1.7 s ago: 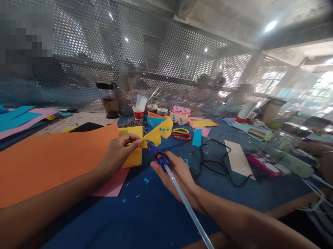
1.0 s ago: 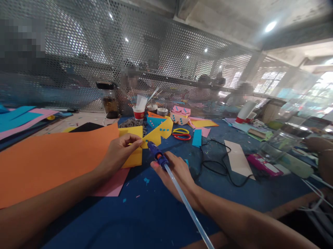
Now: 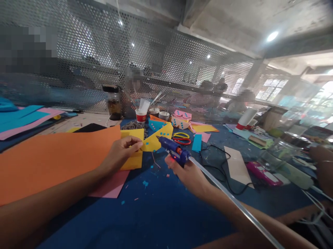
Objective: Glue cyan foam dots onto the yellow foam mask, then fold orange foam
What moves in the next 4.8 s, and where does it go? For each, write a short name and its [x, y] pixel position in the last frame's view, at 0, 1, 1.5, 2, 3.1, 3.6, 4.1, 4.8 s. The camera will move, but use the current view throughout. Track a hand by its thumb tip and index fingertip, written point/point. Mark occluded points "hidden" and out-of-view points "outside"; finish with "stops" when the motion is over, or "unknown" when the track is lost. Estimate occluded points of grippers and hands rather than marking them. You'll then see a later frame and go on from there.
yellow foam mask with cyan dots: [158, 138] [161, 143] [162, 145] stops
blue hot glue gun: [175, 150] [172, 165] [171, 166] [168, 166] stops
right hand: [165, 158]/[168, 165] [165, 173]/[173, 175] [166, 172]/[174, 175] [165, 172]/[171, 174] stops

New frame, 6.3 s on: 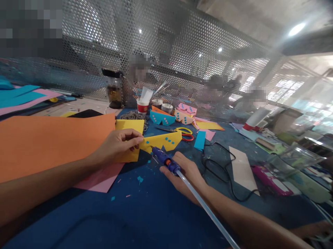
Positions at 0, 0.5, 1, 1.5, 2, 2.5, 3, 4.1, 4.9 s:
blue hot glue gun: [166, 160] [166, 161] [166, 162] [166, 162] [167, 161] [171, 160] [173, 165] [168, 170] [169, 169]
right hand: [163, 167]/[171, 171] [163, 168]/[171, 171] [162, 168]/[171, 172] [163, 168]/[172, 172] [163, 168]/[172, 172] [164, 167]/[173, 172] [167, 171]/[176, 175] [168, 176]/[175, 178] [170, 175]/[176, 176]

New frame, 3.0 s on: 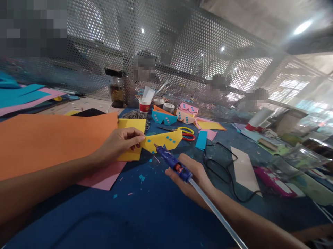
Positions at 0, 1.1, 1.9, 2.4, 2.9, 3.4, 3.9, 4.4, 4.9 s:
blue hot glue gun: [175, 165] [169, 170] [171, 168] [169, 168] stops
right hand: [169, 170]/[178, 175] [169, 176]/[176, 177] [171, 174]/[177, 175] [169, 173]/[174, 174] stops

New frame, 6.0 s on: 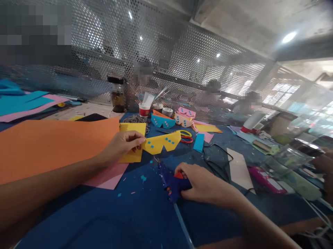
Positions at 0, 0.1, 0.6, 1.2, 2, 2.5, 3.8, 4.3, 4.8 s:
left hand: [147, 139]/[144, 142] [146, 139]/[144, 142] [147, 138]/[145, 142] [152, 143]/[150, 146] [153, 150]/[150, 151] [155, 152]/[151, 152] stops
right hand: [181, 193]/[176, 179] [182, 196]/[177, 180] [178, 142]/[178, 150] [165, 152]/[165, 156] [165, 155]/[165, 156] stops

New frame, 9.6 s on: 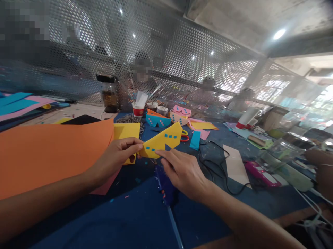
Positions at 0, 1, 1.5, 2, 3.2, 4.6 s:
yellow foam mask with cyan dots: [163, 140] [156, 134] [157, 137] [157, 138] stops
blue hot glue gun: [166, 187] [166, 187] [165, 185] [172, 162] stops
left hand: [147, 145]/[145, 150] [142, 140]/[141, 144] stops
right hand: [163, 160]/[156, 153] [183, 181]/[170, 168] [186, 188]/[168, 176] [169, 174]/[170, 167] [168, 172]/[174, 171] [168, 171]/[177, 172]

